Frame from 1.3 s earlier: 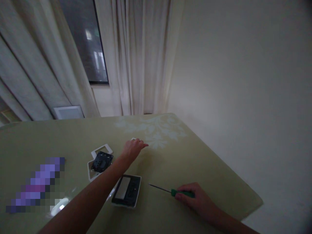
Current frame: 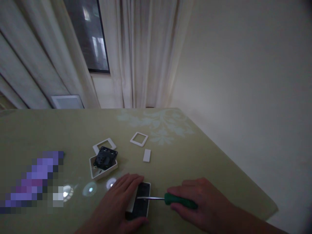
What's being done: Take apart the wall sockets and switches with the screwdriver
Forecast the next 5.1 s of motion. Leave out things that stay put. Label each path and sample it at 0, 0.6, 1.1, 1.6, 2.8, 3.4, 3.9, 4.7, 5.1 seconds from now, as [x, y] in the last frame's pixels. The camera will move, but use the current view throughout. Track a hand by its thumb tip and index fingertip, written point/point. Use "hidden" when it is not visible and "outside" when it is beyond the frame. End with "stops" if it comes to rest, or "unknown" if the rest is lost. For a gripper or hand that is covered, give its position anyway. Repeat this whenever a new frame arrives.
green-handled screwdriver: [168, 199] [154, 194] [161, 189] [169, 194] [174, 186] [157, 170] [155, 168] [142, 183] [143, 175]
black switch module: [140, 200] [141, 198] [141, 200] [143, 199] [136, 198] [135, 197] [135, 198] stops
left hand: [144, 216]/[145, 179] [145, 203]/[148, 182] [144, 199]/[149, 181] [142, 196]/[147, 186] [138, 207]/[142, 177] [136, 211]/[141, 177] [135, 212]/[141, 178] [139, 205]/[143, 177] [138, 208]/[143, 177]
right hand: [171, 208]/[168, 203] [160, 199]/[167, 199] [165, 197]/[172, 196] [171, 200]/[170, 202] [180, 189]/[176, 182] [150, 166]/[154, 163] [147, 165]/[151, 162] [137, 189]/[141, 187] [137, 187]/[139, 184]

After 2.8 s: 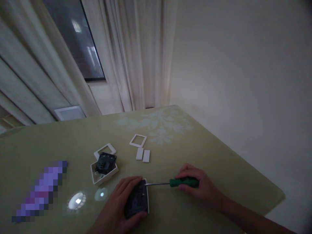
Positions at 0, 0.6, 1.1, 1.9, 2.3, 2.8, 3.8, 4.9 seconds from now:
green-handled screwdriver: [173, 183] [151, 169] [149, 167] [135, 183] [137, 176] [138, 168] [141, 175] [134, 178]
right hand: [179, 186]/[176, 179] [145, 166]/[148, 163] [142, 165]/[145, 162] [130, 189]/[135, 187] [131, 187]/[133, 184] [127, 170]/[139, 165] [127, 174]/[134, 159] [131, 187]/[128, 174]

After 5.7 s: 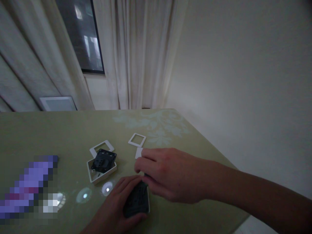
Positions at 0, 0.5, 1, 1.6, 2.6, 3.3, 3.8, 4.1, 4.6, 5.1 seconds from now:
green-handled screwdriver: [146, 177] [150, 172] [147, 180] [154, 179] [145, 171] [145, 170] [148, 171] [152, 169] [139, 166] [134, 166]
black switch module: [136, 200] [137, 199] [136, 200] [139, 206] [142, 204] [142, 204] [142, 204] [142, 204] [140, 196] [140, 200]
white switch back box: [149, 204] [148, 203] [149, 205] [150, 210] [150, 212] [150, 212] [150, 212] [150, 212] [152, 201] [154, 203]
left hand: [139, 209]/[143, 177] [139, 210]/[143, 179] [142, 213]/[144, 180] [149, 184]/[146, 192] unknown
right hand: [144, 181]/[144, 177] [140, 176]/[142, 162] [145, 186]/[131, 176] [135, 187]/[139, 167] [133, 181]/[132, 155] [134, 179]/[132, 154] [135, 180]/[134, 153] [136, 174]/[140, 152] [123, 172]/[130, 152] [121, 172]/[124, 159]

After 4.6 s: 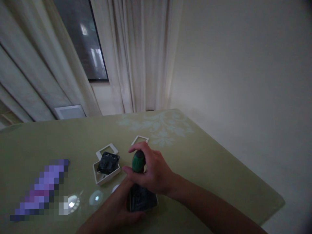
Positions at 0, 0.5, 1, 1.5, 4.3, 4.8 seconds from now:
green-handled screwdriver: [138, 166] [133, 167] [138, 166] [137, 167] [130, 183] [133, 180]
left hand: [140, 213]/[145, 178] [140, 219]/[144, 184] [140, 219]/[144, 185] [141, 218]/[145, 183] unknown
right hand: [123, 173]/[128, 153] [121, 173]/[123, 161] [124, 173]/[128, 158] [124, 172]/[127, 159] [126, 191]/[124, 180] [126, 186]/[120, 183]

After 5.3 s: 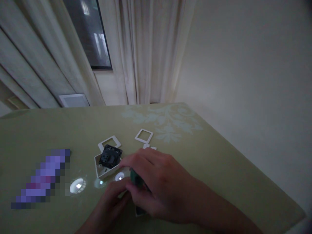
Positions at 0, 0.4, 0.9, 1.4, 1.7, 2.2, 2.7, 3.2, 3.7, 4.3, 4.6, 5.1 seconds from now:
green-handled screwdriver: [136, 179] [131, 179] [132, 183] [134, 178] [135, 179] [132, 179] [138, 172] [182, 178] [176, 179] stops
black switch module: [140, 209] [140, 209] [140, 209] [140, 209] [140, 209] [140, 209] [146, 203] [148, 198] [150, 197] [165, 174] [158, 188] [166, 195]
white switch back box: hidden hidden hidden hidden hidden hidden [135, 207] [152, 176] [153, 186] [156, 205] stops
left hand: [135, 186]/[136, 192] [132, 189]/[130, 191] [133, 190]/[134, 190] [131, 192]/[132, 184] [134, 189]/[135, 183] [134, 191]/[134, 188] [147, 217]/[148, 176] [140, 215]/[147, 178] [139, 214]/[140, 176] [152, 176]/[143, 150] [140, 156]/[152, 150] [149, 164]/[157, 147]
right hand: [128, 186]/[118, 170] [122, 194]/[117, 167] [120, 201]/[114, 170] [119, 200]/[115, 171] [120, 198]/[115, 171] [120, 201]/[115, 171] [122, 191]/[123, 159] [167, 156]/[168, 149] [167, 167]/[166, 153] [162, 162]/[156, 162] [148, 189]/[149, 167] [146, 206]/[151, 163]

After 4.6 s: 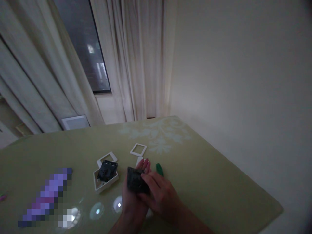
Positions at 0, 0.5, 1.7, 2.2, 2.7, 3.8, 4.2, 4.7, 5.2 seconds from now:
green-handled screwdriver: [160, 172] [160, 172] [160, 172] [160, 172] [160, 172] [160, 172] [160, 172] [186, 173] [188, 172]
black switch module: [137, 180] [139, 182] [137, 183] [163, 153] [172, 152] [161, 152] [152, 151] [154, 149] [154, 149]
white switch back box: [142, 204] [142, 204] [142, 204] [142, 204] [142, 204] [142, 204] [147, 205] [163, 175] [158, 155]
left hand: [133, 167]/[144, 161] [139, 172]/[147, 157] [139, 179]/[145, 165] [130, 167]/[130, 173] [144, 137]/[141, 136] [140, 211]/[138, 179] [137, 225]/[139, 186] [160, 187]/[163, 165] [160, 161]/[159, 148]
right hand: [138, 195]/[140, 175] [136, 208]/[140, 171] [138, 211]/[142, 173] [162, 163]/[167, 152] [165, 158]/[170, 150] [155, 158]/[160, 150] [154, 153]/[157, 148] [171, 154]/[172, 151] [175, 151]/[175, 149]

